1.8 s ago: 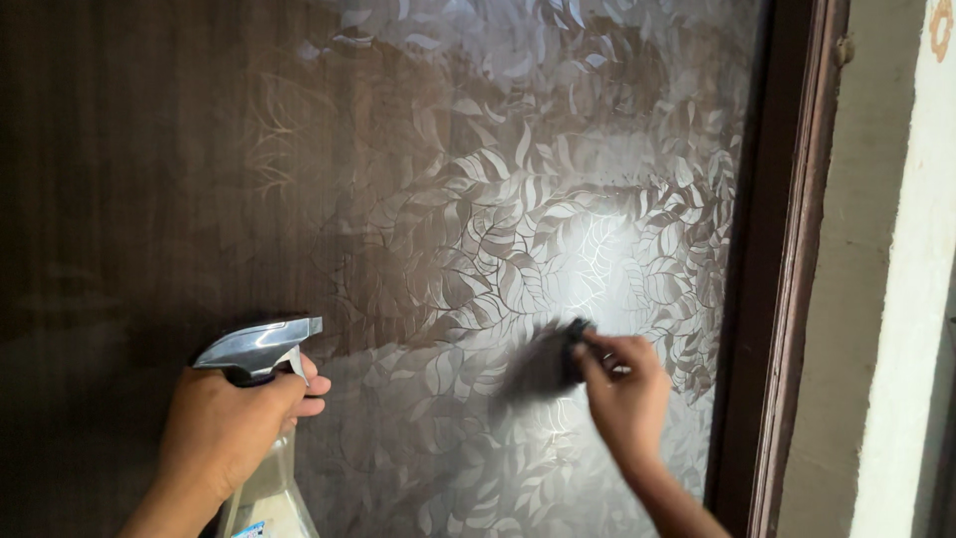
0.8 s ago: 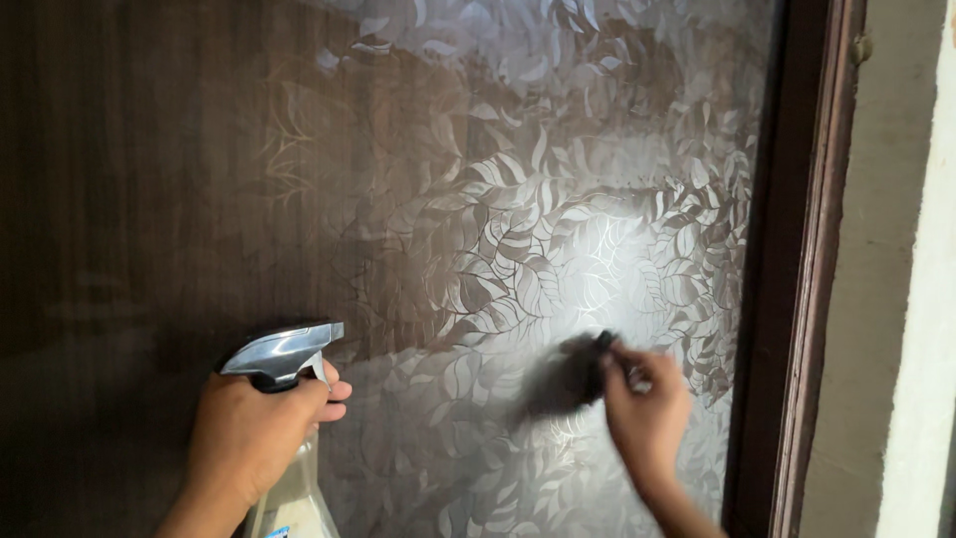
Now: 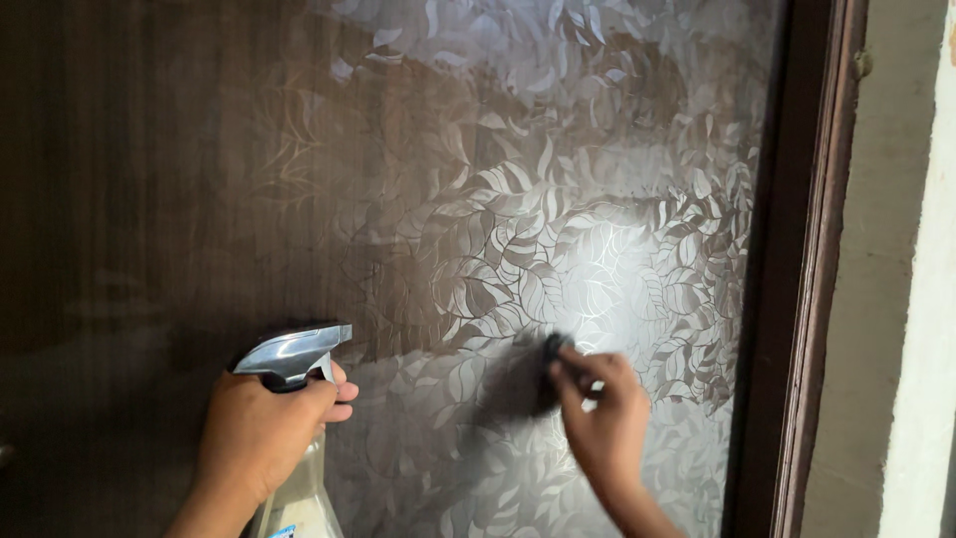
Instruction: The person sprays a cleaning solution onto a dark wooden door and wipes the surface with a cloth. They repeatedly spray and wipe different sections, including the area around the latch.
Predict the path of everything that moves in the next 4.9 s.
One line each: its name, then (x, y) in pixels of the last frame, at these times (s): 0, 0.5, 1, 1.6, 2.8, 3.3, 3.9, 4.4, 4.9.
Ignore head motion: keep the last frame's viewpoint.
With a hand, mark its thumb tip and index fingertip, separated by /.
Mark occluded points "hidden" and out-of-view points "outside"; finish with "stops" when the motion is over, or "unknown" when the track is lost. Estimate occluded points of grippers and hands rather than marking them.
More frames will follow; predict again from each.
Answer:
clear spray bottle with black trigger head: (296, 463) (295, 460) (294, 463) (295, 461) (293, 468) (294, 469) outside outside outside
small dark cloth: (557, 368) (555, 401) (577, 388) (556, 354) (548, 359) (524, 355) (565, 392) stops
left hand: (325, 377)/(336, 378) (326, 371)/(338, 375) (325, 374)/(338, 378) (326, 372)/(338, 378) (326, 377)/(336, 378) (323, 378)/(339, 374) (324, 482)/(329, 454) outside outside
right hand: (565, 378)/(573, 361) (551, 399)/(556, 379) (568, 388)/(571, 371) (560, 370)/(564, 349) (542, 375)/(547, 354) (532, 368)/(536, 346) (560, 406)/(564, 384) stops

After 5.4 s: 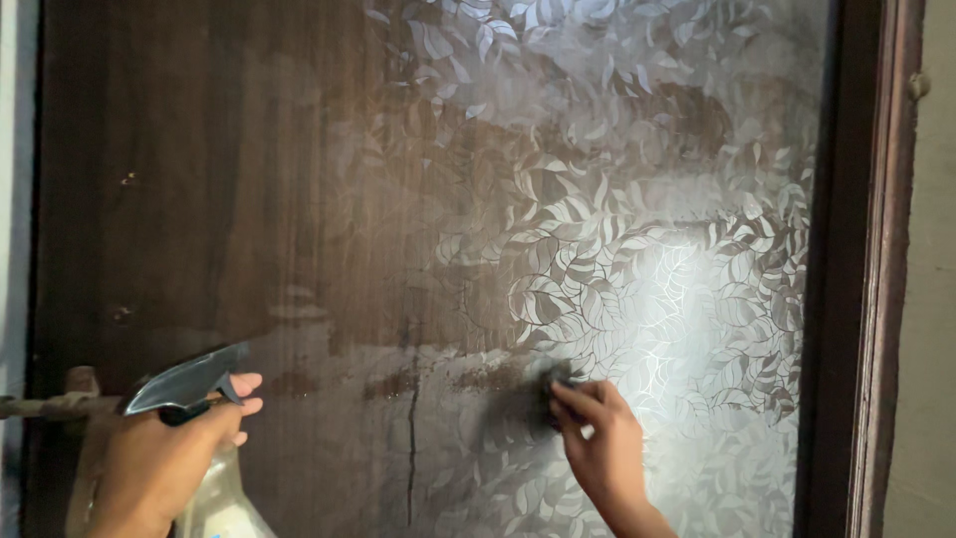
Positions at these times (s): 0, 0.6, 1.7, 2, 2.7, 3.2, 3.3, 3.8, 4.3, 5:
clear spray bottle with black trigger head: (209, 475) (226, 441) (224, 434) (222, 433) (221, 433) (223, 435) (223, 436) (225, 442) (227, 437) (224, 433)
small dark cloth: (560, 390) (582, 378) (517, 388) (528, 370) (517, 375) (507, 367) (453, 373) (437, 386) (448, 415) (591, 358)
left hand: (232, 407)/(242, 383) (246, 376)/(256, 374) (251, 369)/(258, 372) (253, 368)/(256, 372) (254, 368)/(255, 373) (255, 371)/(260, 366) (255, 367)/(263, 365) (258, 368)/(264, 367) (257, 370)/(260, 367) (254, 375)/(254, 381)
right hand: (563, 404)/(563, 383) (576, 387)/(579, 368) (518, 396)/(518, 374) (528, 392)/(530, 371) (505, 380)/(509, 360) (493, 379)/(497, 360) (454, 389)/(455, 367) (436, 398)/(436, 378) (443, 418)/(443, 395) (591, 375)/(597, 358)

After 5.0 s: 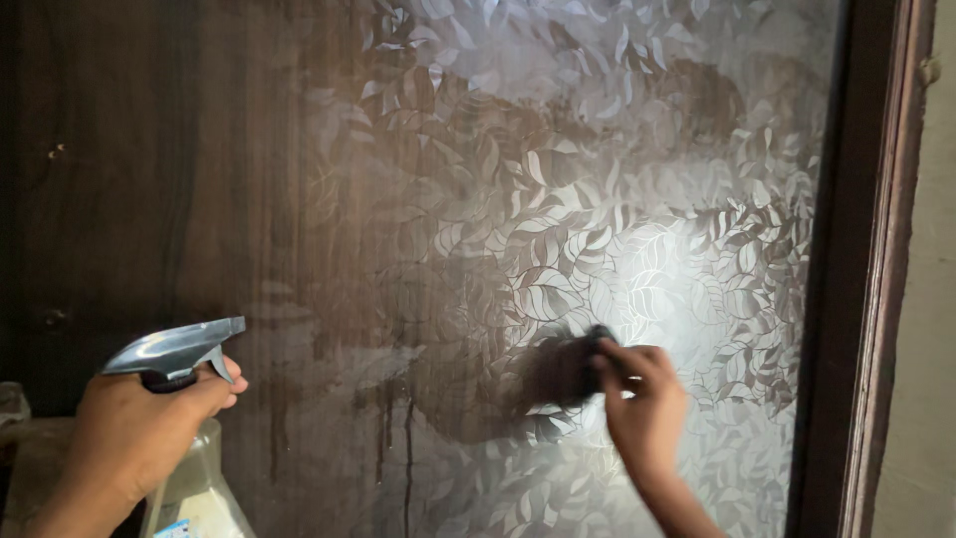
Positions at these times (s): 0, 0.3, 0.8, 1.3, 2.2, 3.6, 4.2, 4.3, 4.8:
clear spray bottle with black trigger head: (190, 456) (192, 456) (187, 452) (187, 455) (189, 458) (190, 495) stops
small dark cloth: (599, 357) (639, 395) (662, 367) (685, 366) (594, 360) (419, 371) (415, 411) (445, 370) (415, 366)
left hand: (224, 386)/(224, 393) (224, 383)/(227, 384) (224, 381)/(227, 381) (228, 380)/(232, 378) (230, 380)/(228, 383) (227, 381)/(230, 382) stops
right hand: (600, 375)/(605, 356) (634, 394)/(636, 376) (655, 376)/(661, 360) (683, 386)/(687, 367) (606, 376)/(604, 351) (428, 396)/(421, 374) (423, 420)/(406, 389) (438, 384)/(433, 360) (424, 391)/(406, 365)

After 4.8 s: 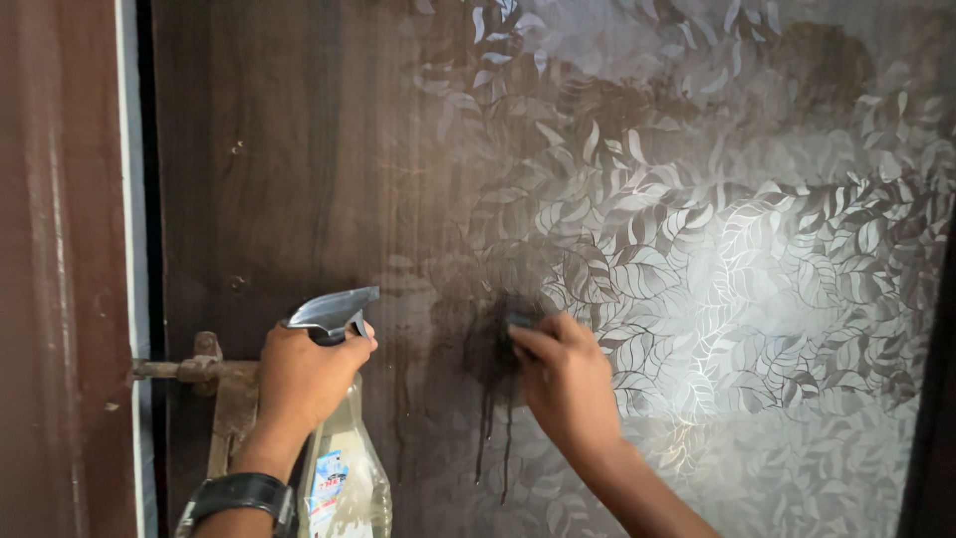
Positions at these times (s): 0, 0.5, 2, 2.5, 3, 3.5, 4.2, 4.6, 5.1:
clear spray bottle with black trigger head: (341, 430) (382, 450) (605, 436) stops
small dark cloth: (518, 333) (471, 378) (467, 366) (460, 372) (450, 355) (383, 352) (440, 346) (406, 329) (435, 300)
left hand: (366, 339)/(365, 334) (425, 353)/(412, 358) (476, 415)/(486, 381) (464, 406)/(481, 367) (452, 387)/(458, 350) (389, 393)/(395, 351) (454, 369)/(463, 338) (426, 337)/(422, 314) (456, 313)/(451, 288)
right hand: (527, 357)/(511, 332) (503, 415)/(494, 338) (588, 429)/(583, 403) stops

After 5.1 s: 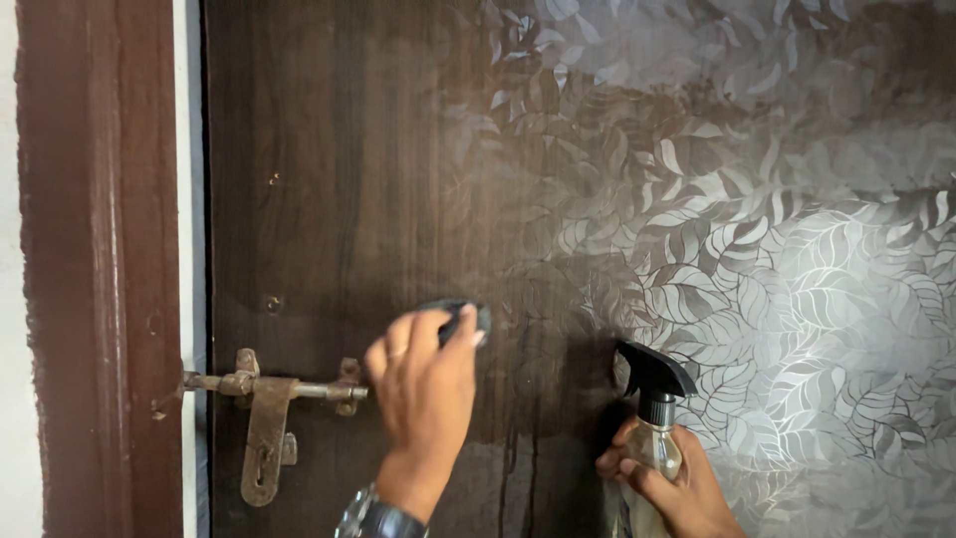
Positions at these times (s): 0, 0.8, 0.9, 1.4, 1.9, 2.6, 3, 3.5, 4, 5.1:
small dark cloth: (456, 321) (328, 341) (358, 334) (387, 336) (320, 347) (280, 346) (244, 335) (223, 309) (347, 338) (321, 453)
left hand: (477, 335)/(472, 309) (337, 349)/(325, 330) (371, 356)/(359, 327) (400, 352)/(393, 325) (325, 359)/(321, 337) (285, 365)/(276, 354) (252, 360)/(241, 336) (241, 337)/(225, 314) (357, 358)/(353, 333) (382, 484)/(314, 444)

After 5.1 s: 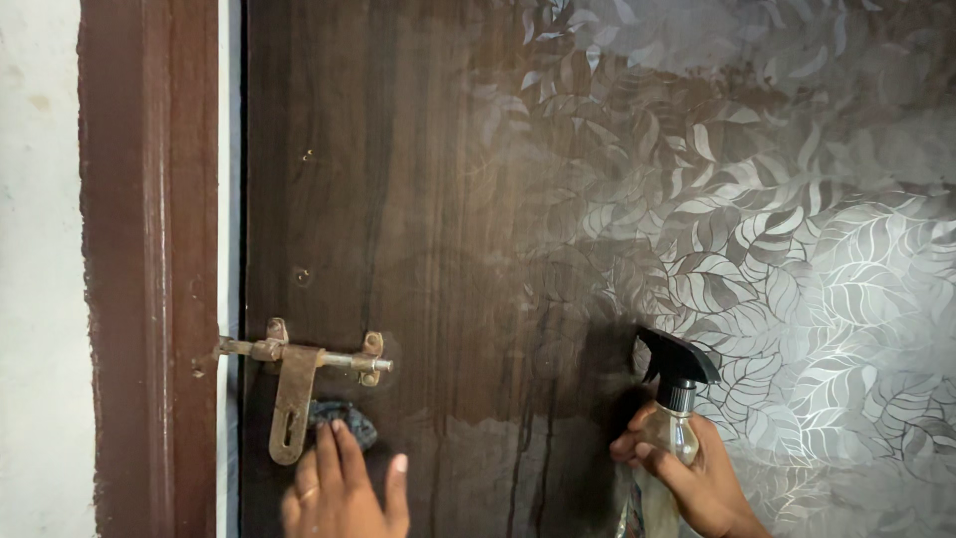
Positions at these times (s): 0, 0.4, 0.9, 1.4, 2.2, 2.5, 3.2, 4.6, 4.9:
small dark cloth: (342, 424) (342, 380) (407, 391) (381, 402) (308, 449) (243, 418) (308, 466) (425, 447) (371, 427)
left hand: (398, 457)/(335, 416) (424, 409)/(330, 374) (476, 451)/(401, 395) (468, 438)/(380, 400) (377, 463)/(287, 444) (338, 449)/(248, 415) (379, 498)/(299, 454) (498, 502)/(420, 442) (450, 445)/(361, 424)

